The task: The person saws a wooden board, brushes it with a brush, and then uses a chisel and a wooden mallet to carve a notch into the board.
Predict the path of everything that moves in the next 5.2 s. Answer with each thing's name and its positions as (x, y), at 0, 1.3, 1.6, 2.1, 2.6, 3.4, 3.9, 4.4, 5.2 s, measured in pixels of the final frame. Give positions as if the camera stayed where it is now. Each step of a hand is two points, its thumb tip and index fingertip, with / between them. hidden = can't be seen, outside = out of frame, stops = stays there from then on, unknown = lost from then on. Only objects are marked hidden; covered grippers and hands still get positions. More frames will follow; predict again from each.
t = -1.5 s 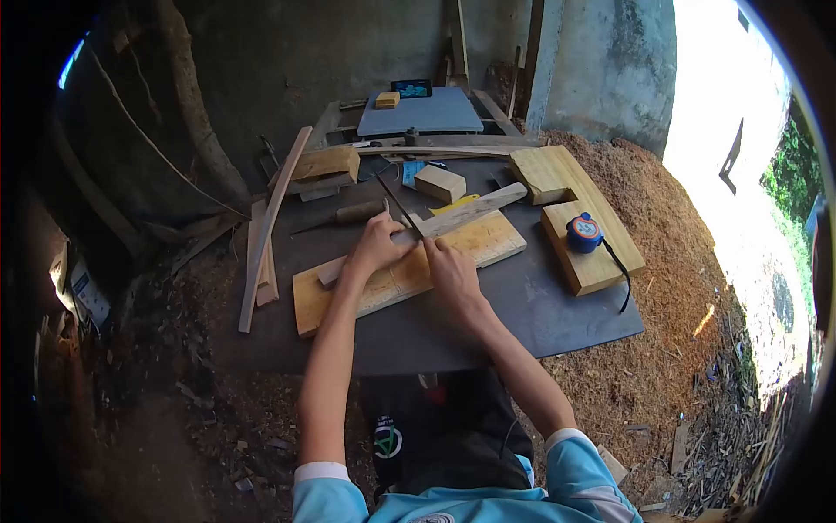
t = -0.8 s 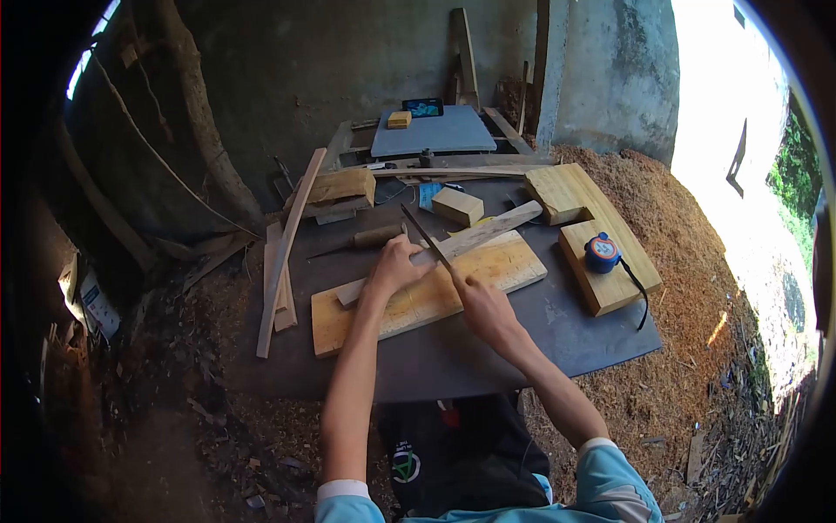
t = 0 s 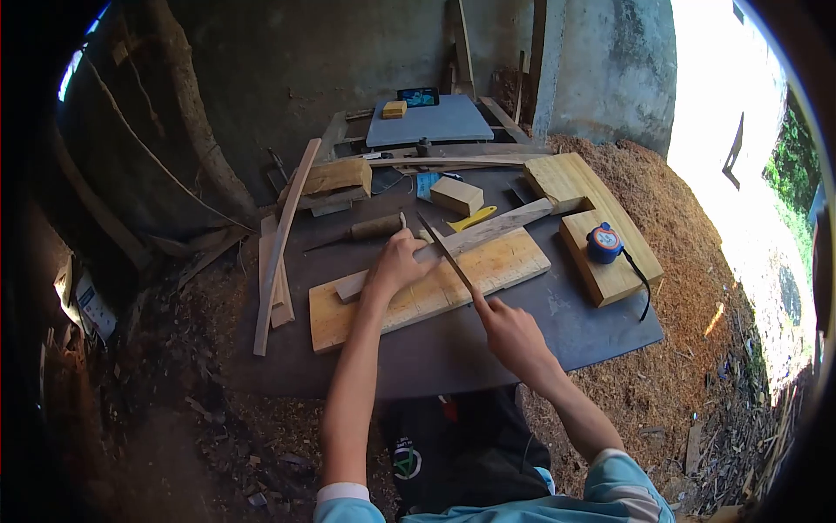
thin hand saw: (448, 256) (427, 225) (451, 265) (436, 237) (422, 223) (423, 222) (439, 251) (454, 268) (448, 261)
right hand: (496, 329)/(480, 293) (461, 283)/(450, 245) (490, 350)/(483, 309) (474, 300)/(465, 265) (455, 274)/(446, 239) (463, 273)/(443, 240) (484, 318)/(468, 281) (504, 338)/(487, 299) (491, 343)/(481, 304)

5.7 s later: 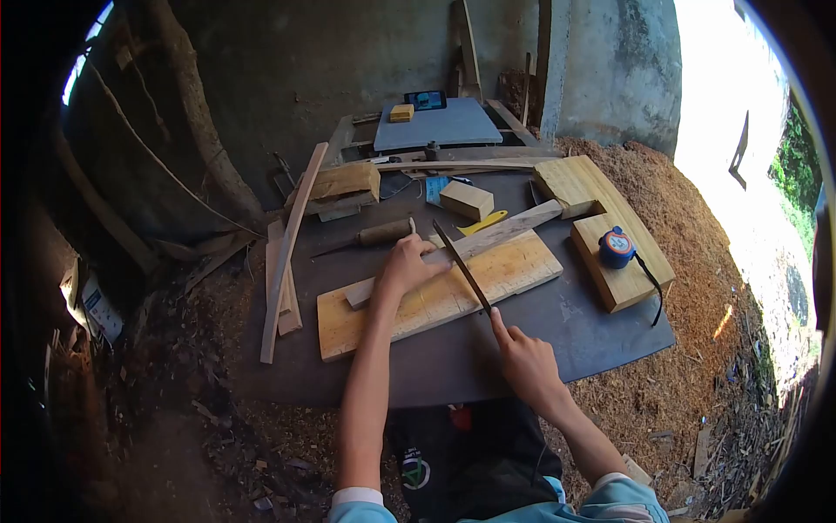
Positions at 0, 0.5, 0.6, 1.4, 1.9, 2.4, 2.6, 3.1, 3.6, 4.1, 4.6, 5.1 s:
thin hand saw: (464, 268) (455, 254) (440, 234) (487, 300) (495, 282) (469, 238) (462, 229) (465, 232) (458, 227) (445, 215) (452, 221) (455, 220)
thick curved wooden strip: (458, 250) (459, 250) (455, 244) (461, 251) (466, 224) (471, 237) stops
left hand: (444, 262)/(433, 247) (445, 267)/(434, 249) (443, 263)/(432, 247) (449, 268)/(439, 252) (453, 246)/(443, 231) (464, 255)/(452, 239) (465, 251)/(448, 240) (463, 252)/(442, 251) stops
right hand: (503, 340)/(493, 298) (492, 328)/(480, 288) (476, 301)/(466, 263) (542, 395)/(527, 343) (550, 387)/(537, 333) (511, 299)/(493, 253) (504, 295)/(486, 250) (507, 294)/(490, 254) (504, 289)/(486, 249) (491, 269)/(474, 230) (493, 275)/(479, 237) (502, 290)/(484, 248)

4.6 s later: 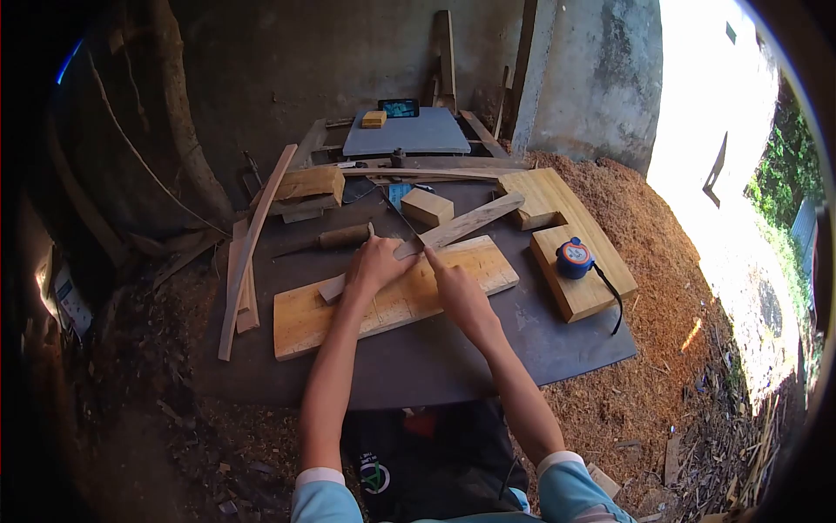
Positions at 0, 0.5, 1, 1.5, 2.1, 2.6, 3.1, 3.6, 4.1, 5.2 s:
thin hand saw: (408, 226) (410, 225) (424, 238) (414, 228) (408, 224) (430, 197) (402, 201) (511, 324) (512, 271) (518, 300)
left hand: (414, 258)/(397, 252) (419, 257)/(400, 252) (420, 260)/(405, 252) (415, 255)/(397, 247) (412, 256)/(400, 249) (420, 258)/(408, 236) (420, 255)/(406, 246) (419, 255)/(407, 244) (427, 268)/(417, 254) (431, 272)/(424, 246)
right hand: (446, 281)/(434, 243) (455, 296)/(438, 255) (462, 309)/(447, 262) (458, 291)/(441, 249) (452, 298)/(438, 248) (455, 282)/(456, 238) (433, 256)/(424, 217) (557, 410)/(555, 369) (531, 337)/(534, 303) (449, 245)/(463, 236)

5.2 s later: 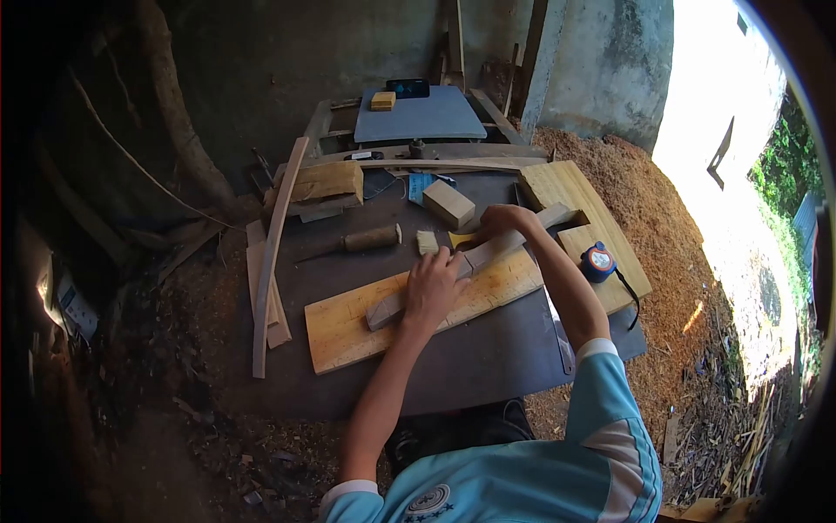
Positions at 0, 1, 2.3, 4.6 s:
thick curved wooden strip: (473, 259) (470, 261) (462, 262) (359, 210)
yellow-handled brush: (461, 239) (512, 234) (501, 233) (417, 343)
left hand: (466, 279)/(459, 254) (462, 278)/(450, 257) (457, 275)/(445, 259) outside
right hand: (476, 244)/(488, 233) (497, 245)/(497, 243) (486, 234)/(497, 235) (418, 365)/(406, 365)

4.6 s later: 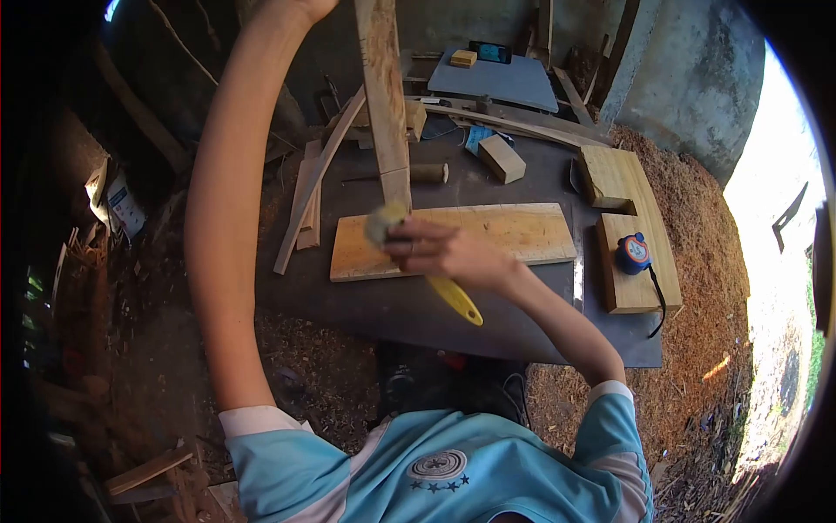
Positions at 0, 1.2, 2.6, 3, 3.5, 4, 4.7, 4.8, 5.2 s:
thick curved wooden strip: (387, 111) (341, 73) (353, 78) (296, 78) (296, 67) (271, 96) (336, 75) (351, 75) (329, 81)
yellow-handled brush: (431, 272) (408, 159) (542, 5) (438, 288) (408, 183) (394, 75) (471, 59) (612, 14) (443, 284)
right hand: (423, 288)/(411, 284) (361, 150)/(346, 137) outside (421, 281)/(404, 274) (362, 183)/(350, 166) (329, 82)/(319, 59) (393, 56)/(383, 47) outside (431, 289)/(423, 288)

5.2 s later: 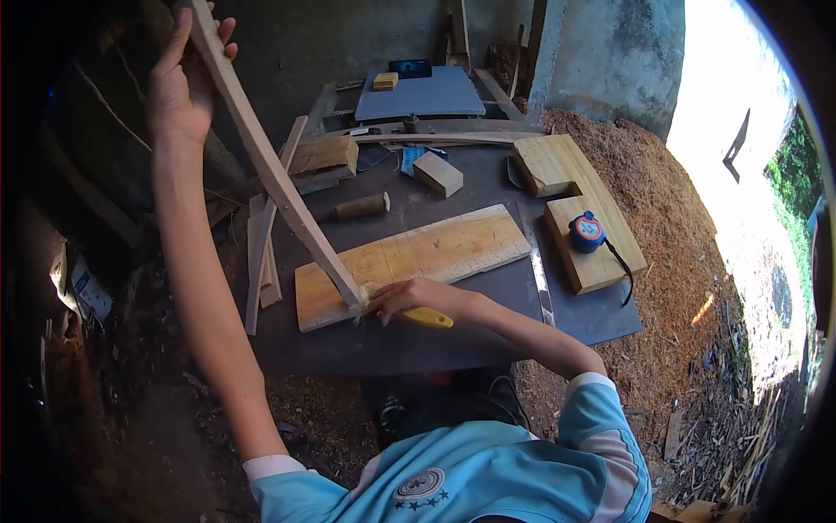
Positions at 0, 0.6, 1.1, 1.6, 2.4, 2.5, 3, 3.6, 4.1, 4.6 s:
thick curved wooden strip: (255, 141) (285, 132) (319, 130) (300, 130) (255, 134) (260, 133) (290, 143) (209, 218) (235, 236) (264, 198)
yellow-handled brush: (406, 311) (403, 314) outside (458, 52) (422, 275) (422, 276) (422, 276) (424, 283) stops
long thin curved wooden slat: (264, 225) (264, 225) (264, 225) (264, 225) (264, 225) (264, 225) (264, 225) (264, 225) (264, 225) (285, 177)
left hand: (181, 19)/(201, 11) outside outside outside (222, 114)/(267, 103) (254, 150)/(288, 136) (335, 193)/(299, 171) (214, 228)/(221, 210) (244, 247)/(234, 241) (271, 206)/(254, 194)
right hand: (396, 318)/(389, 320) (371, 300)/(358, 298) outside (382, 54)/(374, 53) (405, 289)/(399, 288) (404, 289)/(400, 290) (406, 292)/(401, 292) (405, 298)/(400, 299) (410, 301)/(403, 303) (411, 301)/(404, 303)

